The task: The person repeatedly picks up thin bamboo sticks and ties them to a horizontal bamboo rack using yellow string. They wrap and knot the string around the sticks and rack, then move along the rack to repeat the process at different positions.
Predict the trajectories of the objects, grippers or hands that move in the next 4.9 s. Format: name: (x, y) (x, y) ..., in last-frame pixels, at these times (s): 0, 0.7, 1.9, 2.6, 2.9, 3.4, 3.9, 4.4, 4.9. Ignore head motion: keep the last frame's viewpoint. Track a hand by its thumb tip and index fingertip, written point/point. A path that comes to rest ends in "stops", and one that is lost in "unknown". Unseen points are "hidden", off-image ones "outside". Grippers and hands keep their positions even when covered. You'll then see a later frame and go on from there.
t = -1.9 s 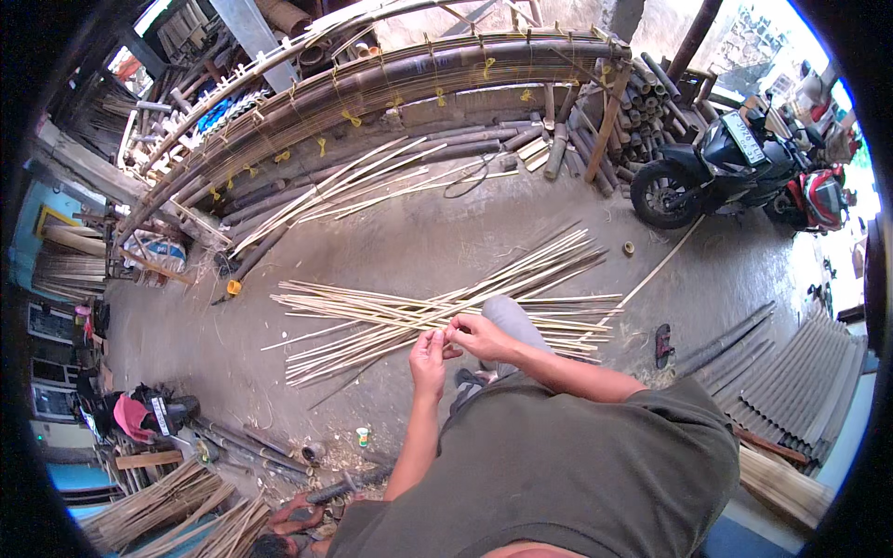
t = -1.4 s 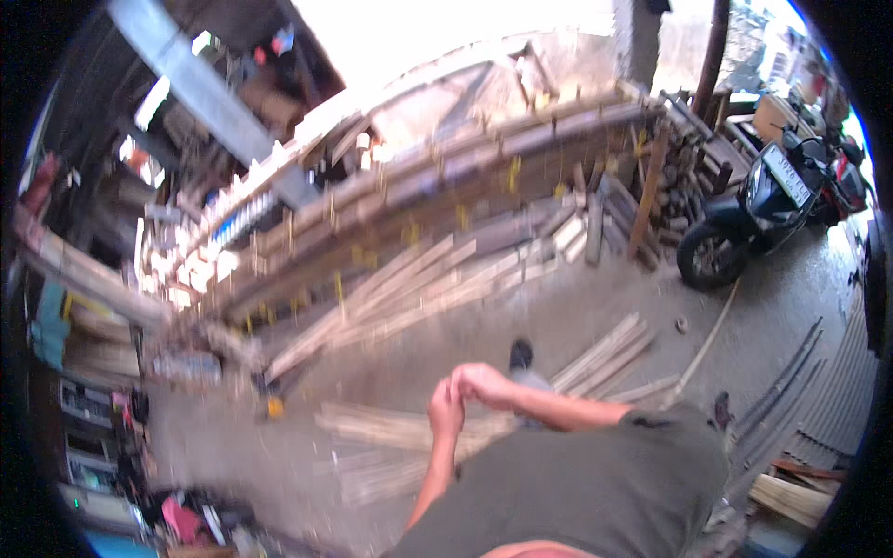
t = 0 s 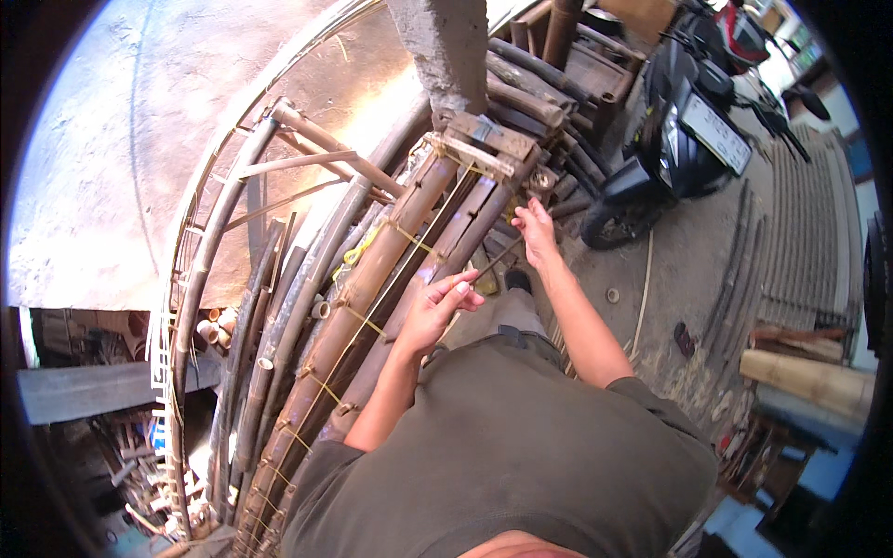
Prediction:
left hand: (465, 281)/(475, 270) (489, 193)/(478, 182) (481, 180)/(478, 178) (503, 213)/(500, 193) (499, 200)/(495, 195) (486, 184)/(481, 187) (490, 205)/(487, 191) (500, 207)/(498, 196) (485, 185)/(479, 190)
right hand: (520, 206)/(527, 197) (522, 175)/(519, 181) (513, 195)/(515, 198) (518, 248)/(518, 242) (508, 226)/(508, 226) (519, 190)/(524, 195) (511, 239)/(516, 238) (508, 242)/(507, 238) (511, 177)/(509, 184)

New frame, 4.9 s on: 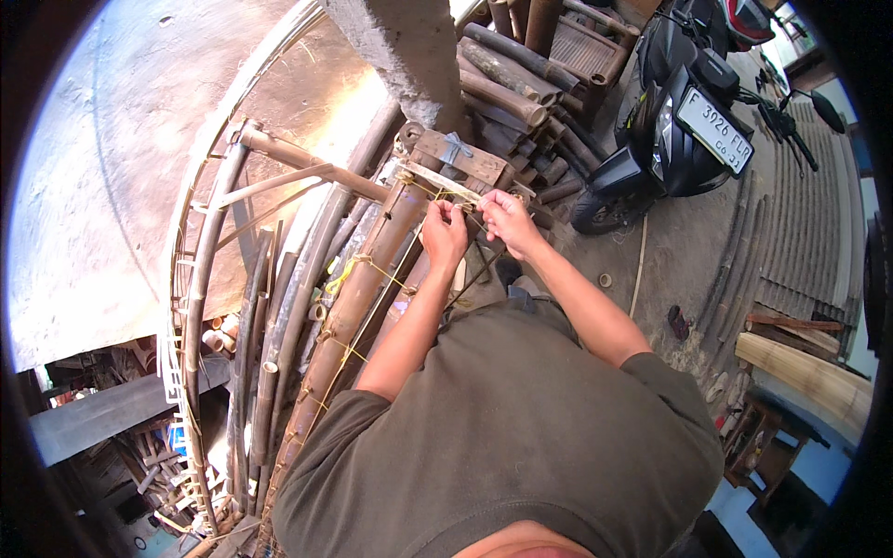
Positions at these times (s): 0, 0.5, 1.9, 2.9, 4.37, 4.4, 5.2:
left hand: (458, 207)/(452, 212) (459, 209)/(452, 212) (458, 209)/(456, 206) (472, 234)/(475, 222) (468, 228)/(469, 219) (467, 226)/(467, 218) (463, 209)/(458, 211)
right hand: (482, 202)/(480, 209) (492, 240)/(494, 239) (492, 216)/(495, 217) (485, 262)/(487, 259) (480, 244)/(475, 235) (478, 242)/(473, 233) (484, 214)/(491, 208)

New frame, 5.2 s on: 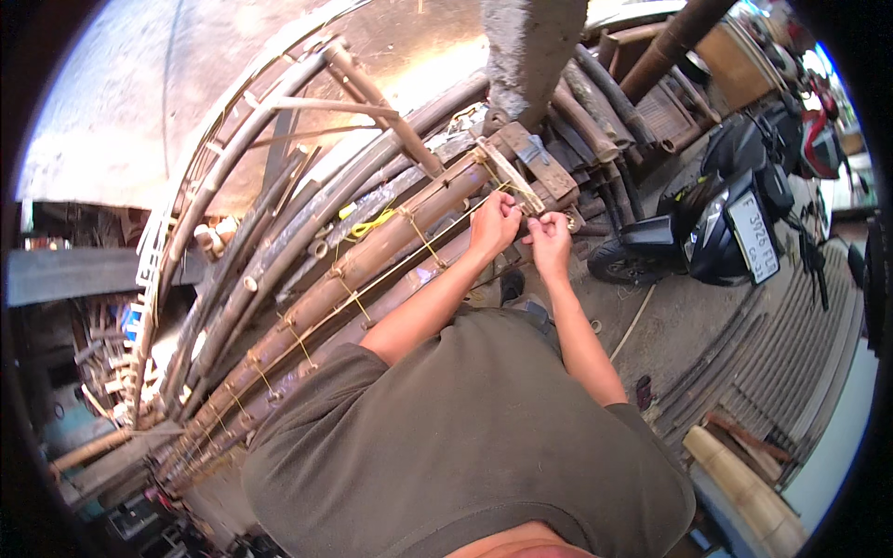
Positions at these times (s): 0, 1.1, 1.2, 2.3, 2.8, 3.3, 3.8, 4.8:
left hand: (516, 208)/(510, 207) (374, 198)/(382, 202) (374, 197)/(382, 201) (414, 217)/(420, 219) (414, 220)/(410, 212) (411, 225)/(405, 218) (416, 223)/(412, 215) (425, 216)/(416, 204)
right hand: (533, 220)/(541, 217) (512, 255)/(514, 254) (509, 254)/(511, 254) (433, 188)/(433, 191) (426, 217)/(429, 210) (398, 236)/(396, 231) (428, 228)/(428, 224) (403, 196)/(407, 193)

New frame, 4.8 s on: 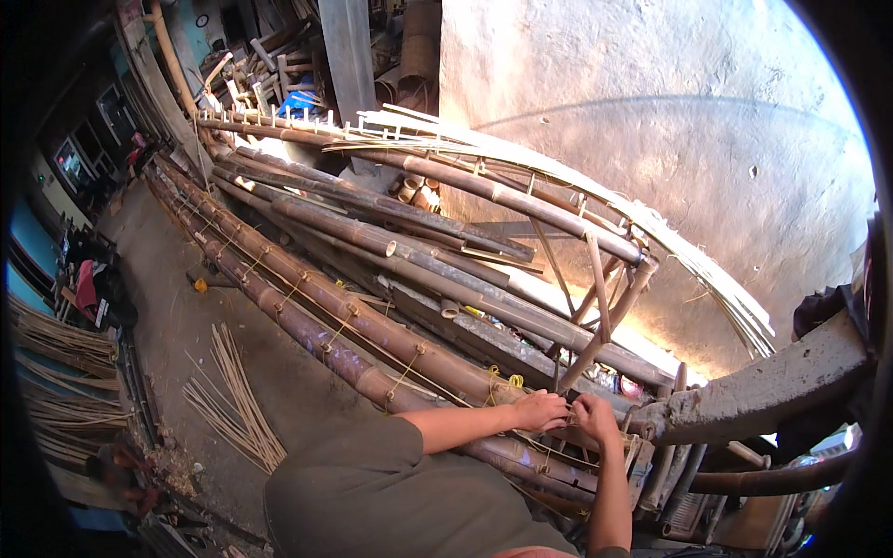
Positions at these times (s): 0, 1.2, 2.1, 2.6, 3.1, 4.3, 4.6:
left hand: (561, 425)/(567, 412) (557, 423)/(564, 415) (554, 418)/(559, 412) (550, 422)/(556, 414) (544, 420)/(542, 410) (575, 375)/(565, 368) (614, 405)/(610, 394)
right hand: (575, 404)/(576, 404) (559, 438)/(561, 436) (548, 435)/(551, 435) (561, 418)/(563, 418) (570, 408)/(572, 406) (552, 456)/(555, 452) (594, 508)/(602, 510)

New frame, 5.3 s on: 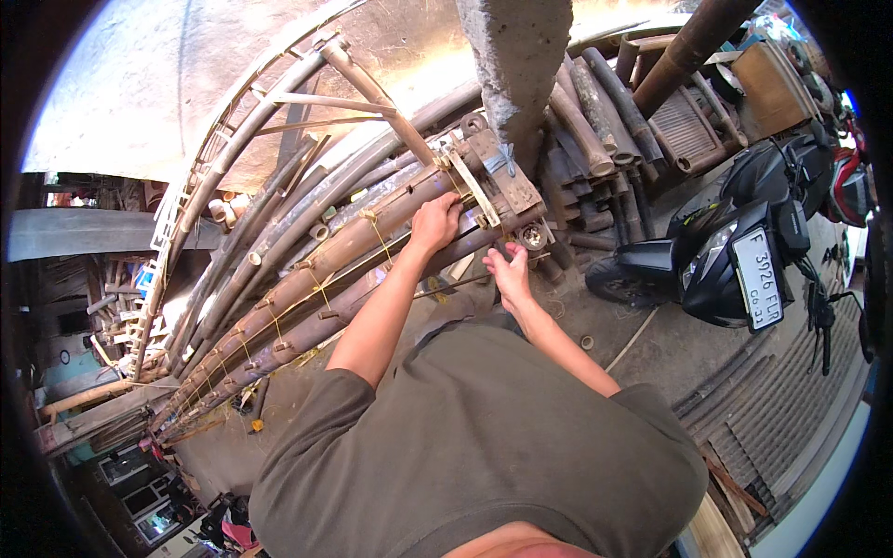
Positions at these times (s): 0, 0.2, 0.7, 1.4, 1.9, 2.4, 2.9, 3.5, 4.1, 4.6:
yellow string bundle: (505, 251) (503, 247) (499, 286) (453, 125) (492, 281) (489, 271) (484, 290) (498, 292) (509, 262) hidden
left hand: (460, 206)/(457, 199) (460, 206)/(458, 198) (459, 205)/(457, 196) (461, 204)/(461, 199) (462, 208)/(461, 201) (452, 211)/(450, 203) (433, 209)/(432, 206) (440, 280)/(439, 272) (365, 349)/(365, 343) (335, 413)/(336, 409)
right hand: (492, 249)/(506, 244) (491, 255)/(508, 250) (498, 275)/(491, 277) (459, 105)/(462, 126) (482, 270)/(503, 278) (479, 274)/(496, 280) (477, 283)/(490, 288) (488, 288)/(505, 292) (504, 269)/(508, 264) (450, 282)/(453, 271)

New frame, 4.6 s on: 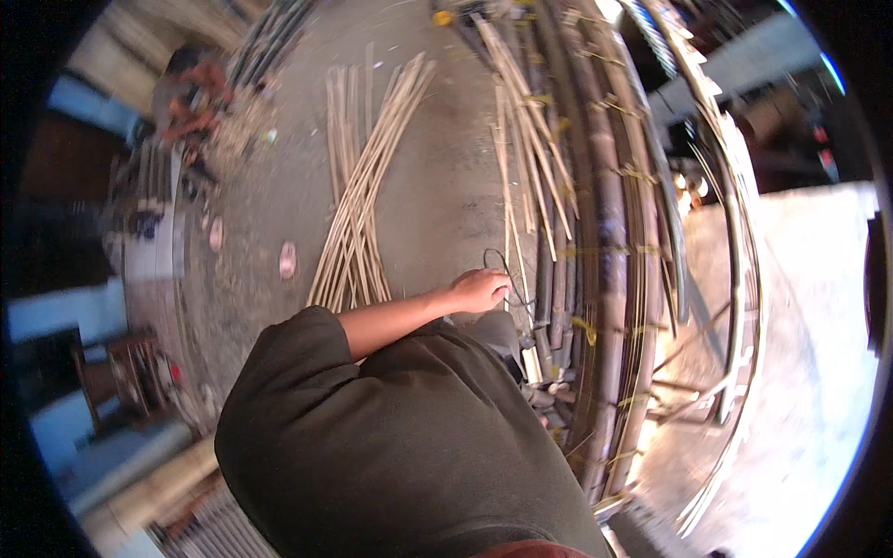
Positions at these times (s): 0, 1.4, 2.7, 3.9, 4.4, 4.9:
thin bamboo stick: hidden (325, 253) (620, 185) (641, 410) (625, 413) (627, 400)
left hand: (508, 290)/(508, 287) (326, 245)/(325, 248) (619, 129)/(607, 117) (636, 413)/(635, 411) (624, 413)/(622, 413) (616, 443)/(615, 437)
right hand: (532, 401)/(536, 401) (422, 268)/(427, 262) (603, 373)/(605, 374) (618, 486)/(622, 493) (584, 453)/(583, 443) (661, 438)/(647, 439)

